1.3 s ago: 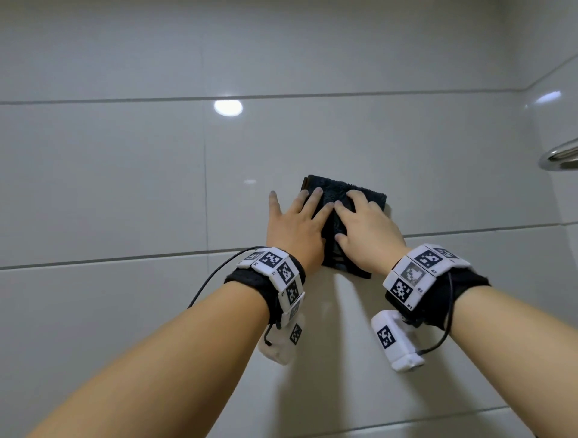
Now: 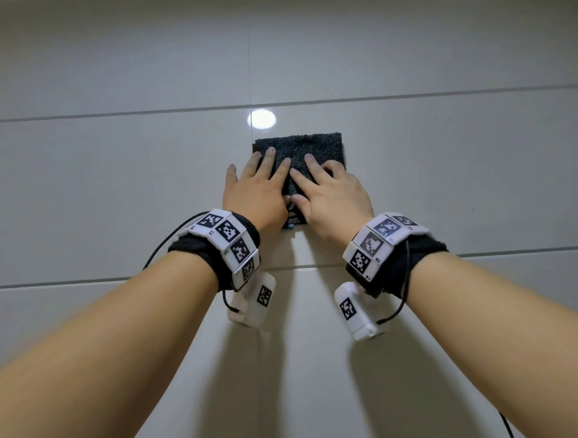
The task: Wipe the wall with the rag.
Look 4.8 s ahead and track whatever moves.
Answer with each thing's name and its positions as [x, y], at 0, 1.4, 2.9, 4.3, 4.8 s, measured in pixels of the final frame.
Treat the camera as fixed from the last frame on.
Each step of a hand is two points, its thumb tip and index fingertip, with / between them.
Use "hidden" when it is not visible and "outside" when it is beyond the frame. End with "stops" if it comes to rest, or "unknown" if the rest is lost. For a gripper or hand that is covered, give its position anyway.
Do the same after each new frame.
dark folded rag: [298, 178] [449, 133] [444, 293] [451, 264] [501, 273]
left hand: [288, 191]/[285, 153] [443, 146]/[444, 113] [448, 331]/[430, 279] [451, 295]/[439, 249] [503, 301]/[490, 255]
right hand: [293, 192]/[294, 165] [454, 144]/[450, 123] [444, 324]/[436, 278] [454, 296]/[448, 249] [507, 295]/[498, 254]

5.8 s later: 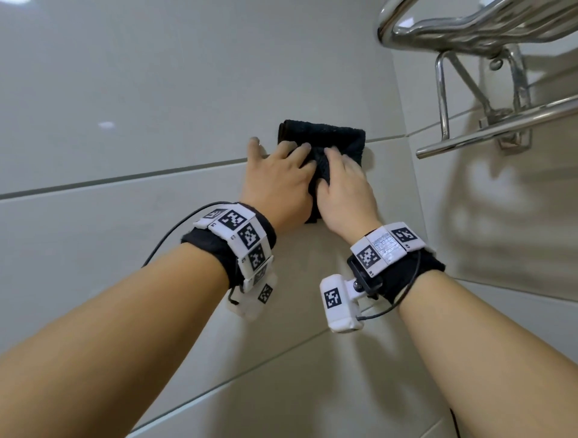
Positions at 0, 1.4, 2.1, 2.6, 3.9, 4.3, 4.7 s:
dark folded rag: [322, 166] [304, 141] [250, 62] [218, 13] [270, 120] [215, 177] [185, 223]
left hand: [303, 185]/[306, 172] [291, 152]/[296, 122] [227, 75]/[236, 36] [199, 28]/outside [244, 142]/[258, 105] [173, 215]/[191, 169] [97, 254]/[128, 216]
right hand: [326, 178]/[331, 147] [299, 144]/[305, 113] [241, 70]/[246, 26] [209, 21]/outside [251, 129]/[263, 87] [185, 183]/[198, 130] [132, 243]/[160, 184]

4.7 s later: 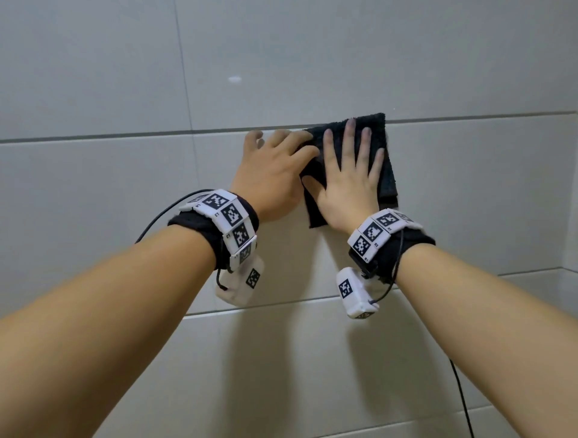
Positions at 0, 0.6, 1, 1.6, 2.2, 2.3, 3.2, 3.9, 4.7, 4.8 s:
dark folded rag: [349, 168] [357, 149] [349, 159] [338, 226] [304, 173] [284, 175] [389, 146] [302, 181] [280, 261] [278, 269]
left hand: [293, 178]/[311, 155] [229, 163]/[195, 105] [229, 163]/[192, 105] [230, 164]/[193, 104] [222, 181]/[194, 102] [223, 180]/[193, 102] [222, 182]/[195, 103] [222, 180]/[193, 103] [172, 285]/[109, 250] [172, 294]/[90, 275]
right hand: [307, 176]/[330, 135] [328, 155]/[331, 115] [317, 168]/[323, 125] [310, 239]/[313, 196] [271, 177]/[279, 131] [253, 183]/[255, 137] [361, 132]/[387, 100] [270, 199]/[267, 154] [251, 281]/[247, 236] [249, 291]/[246, 245]

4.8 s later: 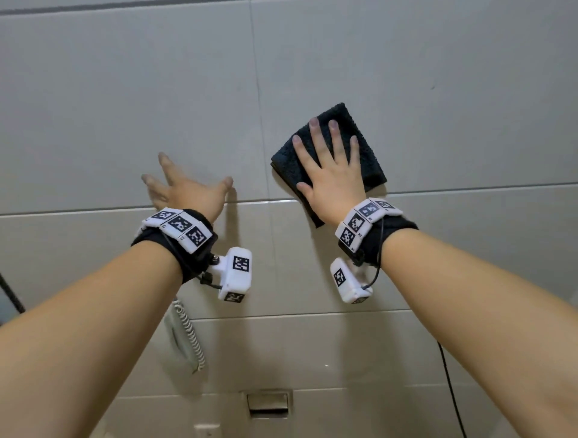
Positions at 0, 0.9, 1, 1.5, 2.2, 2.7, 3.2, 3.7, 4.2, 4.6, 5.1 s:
dark folded rag: [329, 163] [372, 186] [394, 189] [334, 186] [379, 185] [341, 184] [347, 182] [411, 177] [446, 156] [479, 115] [435, 133]
left hand: [231, 180]/[160, 158] [242, 167]/[171, 180] [246, 165]/[174, 159] [273, 179]/[245, 115] [271, 180]/[246, 115] [272, 179]/[246, 115] [272, 180]/[247, 116] [351, 154]/[347, 78] stops
right hand: [300, 184]/[299, 137] [346, 201]/[359, 155] [366, 201]/[386, 156] [297, 199]/[319, 154] [350, 196]/[370, 151] [306, 197]/[329, 150] [317, 197]/[330, 152] [378, 191]/[400, 144] [412, 156]/[444, 116] [460, 103]/[483, 70] [411, 144]/[413, 104]

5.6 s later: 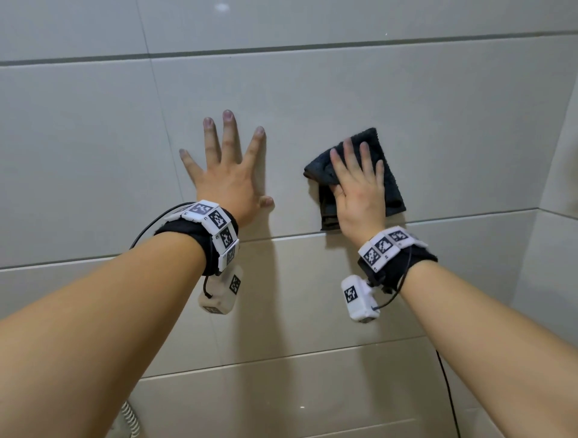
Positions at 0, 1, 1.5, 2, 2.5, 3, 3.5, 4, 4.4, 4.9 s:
dark folded rag: [354, 180] [335, 242] [319, 265] [290, 276] [276, 306] [267, 304] [265, 292] [308, 309] [364, 276] [466, 183]
left hand: [275, 200]/[257, 128] [264, 201]/[258, 130] [283, 262]/[289, 219] [276, 253]/[274, 248] [260, 258]/[261, 258] [255, 261]/[257, 269] [288, 242]/[274, 262] [282, 266]/[313, 254] [328, 228]/[347, 213] [311, 146]/[305, 100]
right hand: [339, 186]/[334, 151] [321, 242]/[306, 228] [316, 239]/[300, 233] [316, 238]/[291, 256] [306, 278]/[293, 252] [296, 280]/[287, 274] [298, 309]/[278, 294] [308, 299]/[305, 271] [353, 268]/[352, 260] [471, 171]/[469, 168]

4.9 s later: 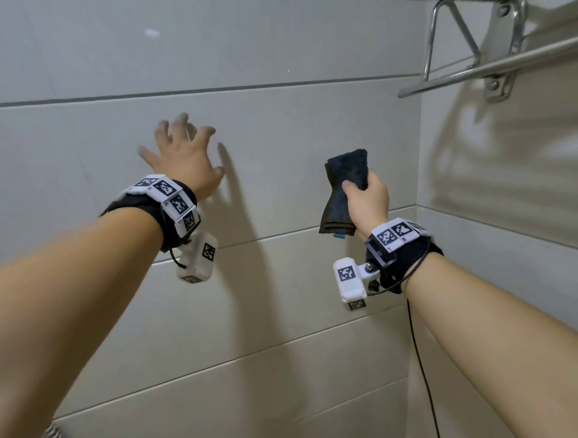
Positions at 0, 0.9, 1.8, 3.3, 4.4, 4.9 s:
dark folded rag: [345, 191] [305, 175] [341, 157] [350, 171] [361, 156] [374, 129]
left hand: [221, 170]/[211, 133] [240, 164]/[229, 105] stops
right hand: [346, 182]/[346, 179] [273, 190]/[289, 163] [348, 152]/[348, 140] [347, 156]/[367, 141] [354, 148]/[371, 123] [369, 120]/[382, 95]

